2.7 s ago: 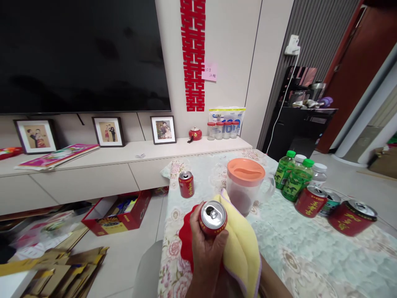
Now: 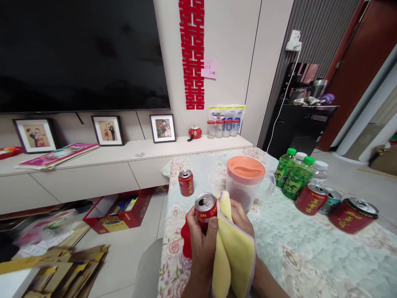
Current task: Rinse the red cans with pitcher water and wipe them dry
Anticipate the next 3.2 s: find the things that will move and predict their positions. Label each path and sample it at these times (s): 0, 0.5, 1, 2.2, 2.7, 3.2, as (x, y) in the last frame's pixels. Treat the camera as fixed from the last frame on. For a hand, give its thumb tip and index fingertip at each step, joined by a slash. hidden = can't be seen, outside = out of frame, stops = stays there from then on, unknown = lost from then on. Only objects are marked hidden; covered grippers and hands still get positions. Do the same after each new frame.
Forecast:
left hand: (210, 213)/(200, 205) (216, 217)/(205, 202) (209, 213)/(198, 205) (212, 221)/(197, 206) (210, 219)/(197, 206) (212, 213)/(195, 202)

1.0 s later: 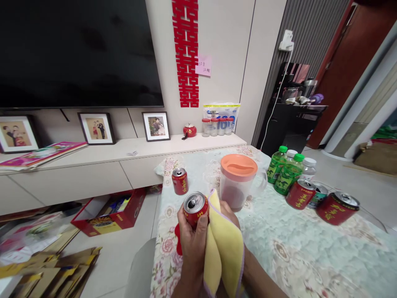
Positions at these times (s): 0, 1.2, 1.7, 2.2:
left hand: (202, 210)/(191, 204) (206, 219)/(190, 204) (203, 216)/(190, 205) (205, 211)/(189, 200)

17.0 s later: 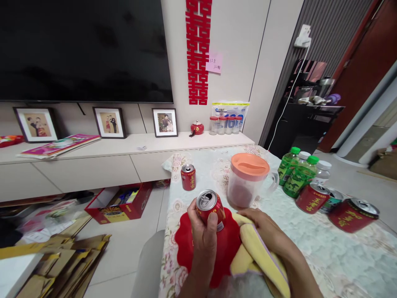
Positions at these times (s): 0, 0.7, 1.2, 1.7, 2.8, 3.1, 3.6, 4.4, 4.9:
red drink can: (211, 210) (232, 218) (317, 218) (347, 219) (340, 216) stops
red drink can: (189, 177) (189, 177) (189, 177) (189, 177) (189, 177) (189, 177) (189, 177) (194, 181) (207, 217)
left hand: (209, 210)/(199, 200) (225, 218)/(216, 196) (234, 218)/(223, 201) (238, 222)/(224, 203) (240, 226)/(227, 206) (242, 227)/(230, 208) (191, 187)/(174, 174) (201, 188)/(189, 174) (214, 224)/(200, 207)
right hand: (245, 224)/(235, 220) (228, 237)/(229, 191) (284, 215)/(301, 179) (325, 212)/(363, 203) (319, 219)/(330, 226) (316, 219)/(330, 229) unknown

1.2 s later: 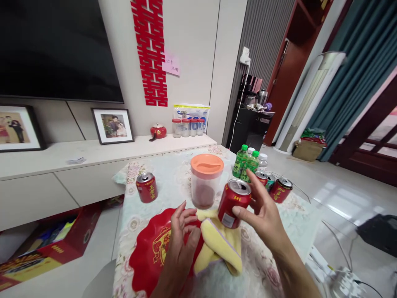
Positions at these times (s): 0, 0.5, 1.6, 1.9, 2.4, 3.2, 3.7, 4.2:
red drink can: (234, 204) (272, 196) stops
yellow cloth: (220, 243) (220, 243) (220, 243) (220, 243) (220, 243) (220, 243) (215, 247) (238, 245)
red drink can: (147, 187) (147, 187) (147, 187) (147, 187) (147, 187) (152, 191) (169, 227) (171, 226)
left hand: (194, 220)/(185, 205) (199, 222)/(186, 206) (201, 225)/(190, 209) (202, 226)/(192, 210) (148, 199)/(125, 188) (161, 197)/(145, 185) (177, 231)/(160, 219) (179, 230)/(161, 217)
right hand: (232, 204)/(245, 171) (265, 193)/(285, 181) (264, 199)/(271, 202) (262, 199)/(271, 205) unknown

